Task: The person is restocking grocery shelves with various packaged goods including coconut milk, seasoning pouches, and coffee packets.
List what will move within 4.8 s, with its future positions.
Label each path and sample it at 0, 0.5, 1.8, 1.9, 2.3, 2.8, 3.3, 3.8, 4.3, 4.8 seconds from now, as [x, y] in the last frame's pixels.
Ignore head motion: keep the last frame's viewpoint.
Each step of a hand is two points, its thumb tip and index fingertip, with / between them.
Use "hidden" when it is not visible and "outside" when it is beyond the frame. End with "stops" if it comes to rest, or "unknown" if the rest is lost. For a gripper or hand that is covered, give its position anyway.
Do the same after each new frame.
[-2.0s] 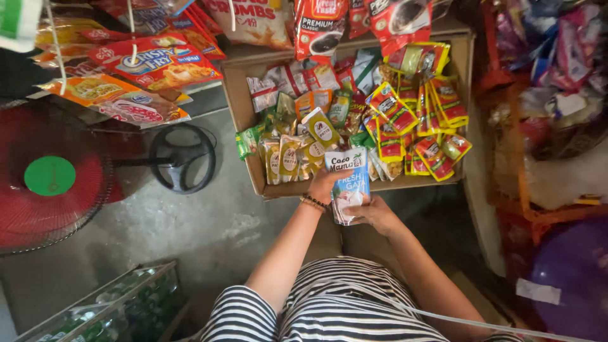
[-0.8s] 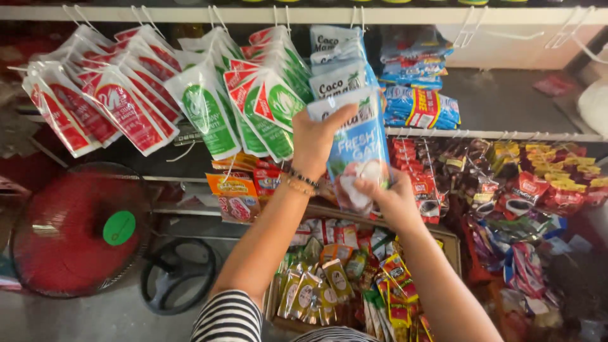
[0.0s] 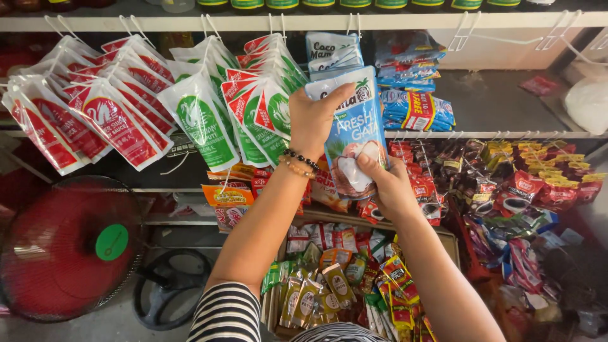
blue Coco Mama coconut milk pouch: [351, 133] [354, 134] [376, 103] [374, 101] [240, 71] stops
left hand: [350, 89]/[348, 81] [356, 84]/[360, 73] [395, 133]/[372, 95] [395, 143]/[380, 107] [389, 180]/[383, 147] [335, 243]/[328, 234] [315, 319]/[313, 314] [314, 329]/[316, 308] [325, 330]/[325, 310] [328, 335]/[328, 309]
right hand: [363, 156]/[353, 152] [358, 154]/[346, 152] [390, 168]/[391, 163] [390, 178]/[391, 173] [397, 209]/[397, 206] [372, 249]/[371, 248] [334, 293]/[334, 294] [326, 290]/[328, 287] [311, 277]/[311, 269] [326, 289]/[325, 292]

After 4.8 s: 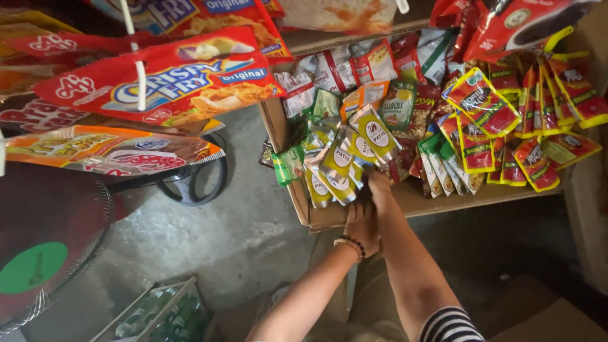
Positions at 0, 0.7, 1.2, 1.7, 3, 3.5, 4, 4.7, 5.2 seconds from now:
blue Coco Mama coconut milk pouch: hidden [371, 223] [388, 277] [378, 308] hidden hidden hidden hidden hidden
left hand: [382, 237]/[376, 206] [350, 208]/[349, 209] [388, 247]/[392, 242] [381, 262]/[385, 245] unknown
right hand: [366, 165]/[365, 167] [382, 213]/[375, 213] [401, 278]/[387, 275] [384, 316]/[377, 288] unknown

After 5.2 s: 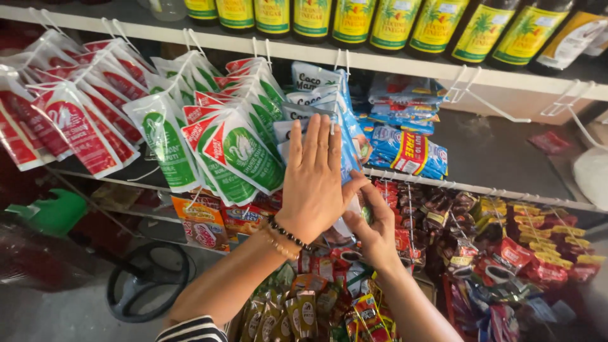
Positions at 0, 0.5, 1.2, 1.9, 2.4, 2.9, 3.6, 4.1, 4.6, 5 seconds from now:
blue Coco Mama coconut milk pouch: [325, 173] [331, 171] [323, 153] stops
white wire display hook: [463, 88] [463, 88] [465, 87] [432, 68] [414, 80] [406, 66] [408, 62] [420, 73] hidden hidden
left hand: [363, 180]/[331, 126] [360, 181]/[331, 125] [475, 153]/[473, 106] [449, 104]/[469, 86] [433, 114]/[436, 106] [437, 98]/[433, 92] [441, 99]/[439, 91] [448, 95]/[450, 81] [389, 252]/[388, 246] [316, 303]/[318, 305]
right hand: [346, 215]/[355, 177] [344, 212]/[360, 180] [448, 121]/[477, 93] [431, 79]/[441, 46] [422, 87]/[420, 54] [419, 68]/[414, 51] [424, 68]/[417, 45] [424, 65]/[423, 49] [445, 182]/[447, 164] [413, 295]/[414, 285]

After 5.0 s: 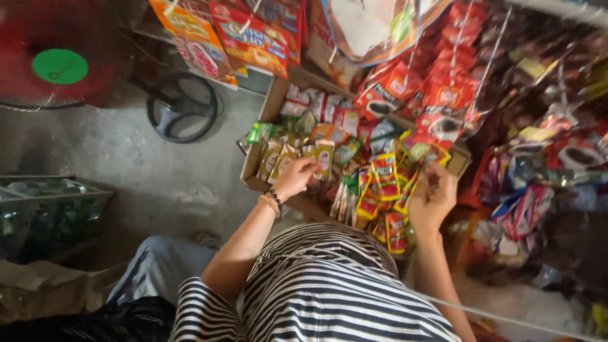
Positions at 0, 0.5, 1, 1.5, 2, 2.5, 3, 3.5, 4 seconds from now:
red and yellow Datu Puti soy sauce pouch: hidden [382, 207] [382, 207] [371, 206] [338, 210] [385, 196] [392, 181] outside outside
left hand: [316, 166]/[320, 167] [308, 197]/[307, 197] [311, 215]/[309, 216] [324, 224]/[323, 226] [346, 203]/[349, 208] [391, 197]/[398, 192] [409, 146]/[423, 141] outside outside
right hand: [423, 175]/[429, 165] [374, 222]/[384, 214] [385, 215]/[383, 219] [371, 220]/[369, 223] [332, 227]/[328, 223] [356, 219]/[360, 213] [376, 199]/[390, 181] [483, 19]/outside outside

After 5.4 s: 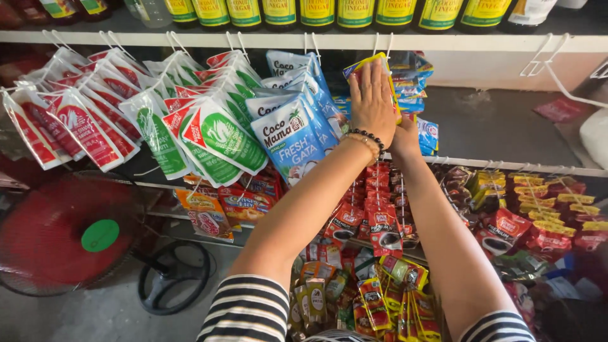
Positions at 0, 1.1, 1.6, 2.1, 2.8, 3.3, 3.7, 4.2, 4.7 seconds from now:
red and yellow Datu Puti soy sauce pouch: [374, 87] hidden hidden hidden hidden hidden hidden [358, 116] [358, 116]
red and yellow Datu Puti soy sauce pouch: [439, 297] [439, 297] [439, 297] [439, 297] [425, 315] [457, 310] [444, 292] [383, 216] [353, 136]
left hand: [393, 104]/[381, 68] [433, 268]/[429, 230] [425, 327]/[433, 318] outside [401, 330]/[404, 331] [441, 332]/[446, 327] [445, 308]/[453, 299] [385, 196]/[372, 171] [345, 82]/[345, 76]
right hand: [381, 120]/[380, 113] [424, 238]/[425, 232] [424, 326]/[424, 322] [415, 340]/outside outside outside [415, 338]/[421, 329] [389, 251]/[399, 233] [366, 180]/[373, 164]

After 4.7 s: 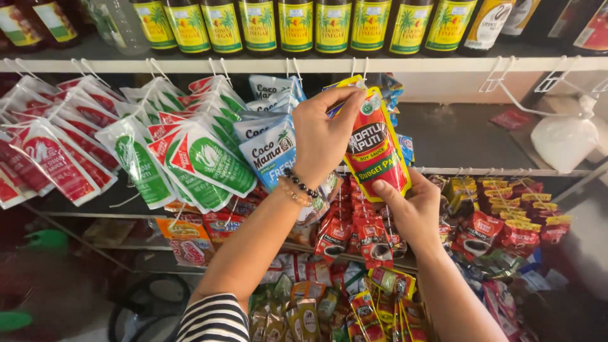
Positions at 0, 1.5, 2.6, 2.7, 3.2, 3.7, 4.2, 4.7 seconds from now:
red and yellow Datu Puti soy sauce pouch: [371, 141] [355, 109] [355, 134] [355, 134] hidden hidden hidden hidden
left hand: [361, 94]/[358, 90] [344, 73]/[342, 68] [413, 253]/[402, 249] [415, 278]/[405, 275] [398, 334]/[397, 335] outside outside [380, 338]/[380, 339]
right hand: [378, 182]/[380, 168] [363, 127]/[360, 132] [412, 217]/[408, 215] [424, 241]/[420, 239] [418, 329]/[415, 329] outside outside outside

